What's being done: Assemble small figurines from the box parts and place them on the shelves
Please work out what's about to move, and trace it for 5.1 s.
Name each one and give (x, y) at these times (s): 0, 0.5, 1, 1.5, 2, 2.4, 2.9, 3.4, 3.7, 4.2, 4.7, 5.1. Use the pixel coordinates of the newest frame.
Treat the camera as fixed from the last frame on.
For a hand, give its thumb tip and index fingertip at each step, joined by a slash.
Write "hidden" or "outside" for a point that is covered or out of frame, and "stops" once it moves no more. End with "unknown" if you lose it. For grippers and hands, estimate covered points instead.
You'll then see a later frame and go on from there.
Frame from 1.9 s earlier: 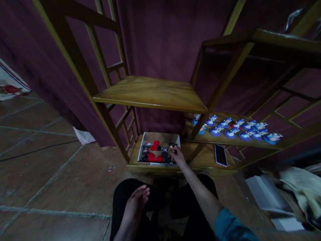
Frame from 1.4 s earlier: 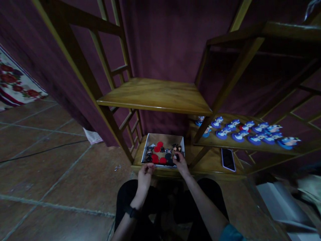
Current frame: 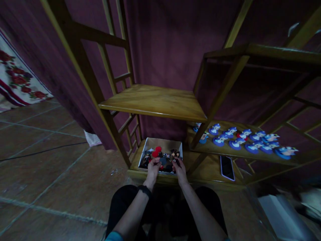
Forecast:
black-haired figurine in red and black outfit: (176, 162) (169, 163) (169, 164) (167, 163) (167, 163) (167, 164) (167, 165) (167, 164) (166, 162) (166, 167) (163, 169) (154, 169)
dark round figurine base: (163, 161) (161, 162) (160, 164) (160, 162) (161, 162) (161, 163) (161, 166) (161, 166) (160, 166) (159, 172) (157, 175) (153, 176)
left hand: (162, 162)/(161, 160) (163, 162)/(160, 162) (162, 163)/(161, 162) (162, 164)/(162, 162) (163, 164)/(162, 162) (163, 165)/(162, 163) (163, 166)/(163, 163) (163, 164)/(161, 162) (159, 165)/(159, 165) (158, 173)/(157, 170) (154, 178)/(154, 174) (149, 179)/(151, 170)
right hand: (174, 162)/(174, 158) (167, 163)/(167, 159) (167, 165)/(167, 161) (166, 165)/(167, 162) (166, 164)/(167, 162) (166, 165)/(166, 163) (166, 165)/(166, 162) (166, 165)/(165, 161) (165, 166)/(165, 159) (164, 171)/(162, 164) (161, 174)/(158, 166) (161, 174)/(159, 168)

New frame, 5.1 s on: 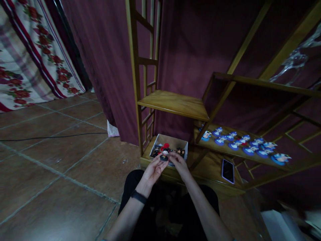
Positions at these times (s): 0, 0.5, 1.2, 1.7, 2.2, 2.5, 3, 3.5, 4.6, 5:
black-haired figurine in red and black outfit: (165, 153) (164, 157) (161, 157) (158, 159) (154, 158) (153, 160) (151, 161) (152, 159) (152, 163) (160, 154)
left hand: (161, 159)/(163, 154) (162, 161)/(162, 156) (162, 162)/(161, 159) (161, 162)/(160, 156) (157, 162)/(155, 154) (157, 163)/(155, 156) (156, 163)/(154, 156) (157, 163)/(155, 156) (158, 165)/(159, 160) (158, 159)/(154, 147)
right hand: (170, 158)/(169, 154) (166, 160)/(165, 159) (165, 166)/(166, 156) (164, 166)/(164, 155) (162, 166)/(163, 152) (161, 168)/(162, 153) (161, 169)/(160, 153) (161, 167)/(161, 152) (160, 169)/(160, 155) (166, 162)/(166, 155)

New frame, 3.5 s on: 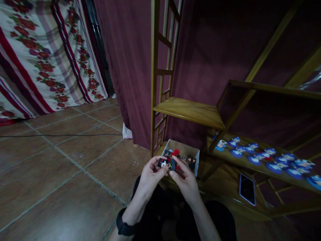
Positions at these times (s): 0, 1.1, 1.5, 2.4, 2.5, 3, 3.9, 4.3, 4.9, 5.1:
black-haired figurine in red and black outfit: (165, 163) (164, 167) (172, 159) (173, 161) (172, 162) (175, 162) (175, 160) (175, 159) (171, 151) (171, 151)
dark round figurine base: (173, 165) (172, 167) (175, 164) (169, 165) (169, 166) (170, 165) (171, 164) (171, 166) (173, 159) (173, 158)
left hand: (169, 168)/(167, 160) (170, 170)/(171, 165) (170, 164)/(166, 151) (170, 169)/(168, 160) (170, 170)/(168, 161) (173, 171)/(170, 162) (173, 169)/(170, 160) (172, 168)/(171, 159) (169, 161)/(168, 153) (172, 162)/(170, 151)
right hand: (173, 172)/(173, 157) (172, 174)/(172, 160) (177, 168)/(178, 160) (174, 168)/(173, 164) (174, 168)/(172, 165) (175, 168)/(175, 166) (174, 165)/(174, 161) (175, 166)/(173, 163) (175, 164)/(176, 155) (174, 163)/(177, 153)

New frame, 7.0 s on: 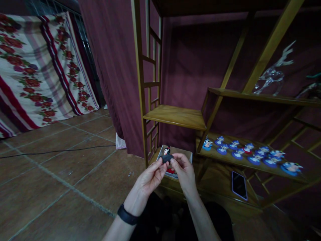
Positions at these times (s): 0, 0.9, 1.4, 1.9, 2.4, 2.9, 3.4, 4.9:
black-haired figurine in red and black outfit: (167, 152) (169, 159) (166, 164) (164, 168) (167, 163) (168, 157) (166, 155) (176, 132)
dark round figurine base: (167, 159) (168, 166) (165, 168) (164, 165) (166, 170) (168, 164) (168, 162) (178, 139)
left hand: (163, 160)/(163, 160) (169, 169)/(167, 161) (164, 167)/(163, 162) (162, 167)/(159, 159) (163, 168)/(163, 162) (166, 167)/(166, 158) (168, 166)/(167, 157) (180, 144)/(177, 134)
right hand: (172, 161)/(172, 158) (174, 166)/(174, 160) (170, 167)/(169, 160) (167, 170)/(168, 162) (170, 168)/(170, 164) (172, 167)/(172, 158) (173, 166)/(172, 157) (181, 171)/(178, 168)

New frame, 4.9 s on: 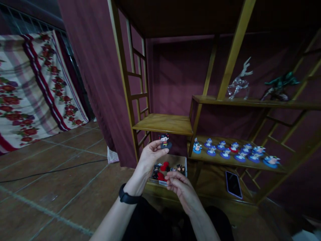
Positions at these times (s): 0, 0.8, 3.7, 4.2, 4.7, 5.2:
black-haired figurine in red and black outfit: (164, 141) (181, 119) (185, 123) stops
dark round figurine base: (166, 147) (181, 125) (186, 128) stops
left hand: (168, 151)/(165, 142) (186, 126)/(182, 120) (188, 131)/(186, 121) (188, 132)/(186, 121) (177, 133)/(176, 123) (159, 194)/(160, 192)
right hand: (172, 179)/(169, 175) (178, 198)/(177, 196) (182, 220)/(182, 219) (182, 221)/(182, 218) (186, 208)/(184, 206) (184, 181)/(181, 180)

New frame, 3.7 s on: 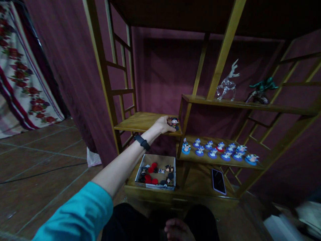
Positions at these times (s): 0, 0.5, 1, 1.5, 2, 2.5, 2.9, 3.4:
left hand: (177, 132)/(175, 121) (177, 133)/(175, 121) (164, 135)/(164, 123) (145, 200)/(146, 197) (142, 214)/(142, 210) (142, 214)/(142, 211) (140, 182)/(142, 179) (146, 168)/(150, 167)
right hand: (169, 228)/(169, 226) (169, 229)/(168, 225) (173, 213)/(172, 211) (172, 183)/(169, 182) (169, 181)/(165, 178) (166, 173)/(166, 171) (166, 180)/(166, 177) (166, 182)/(165, 180)

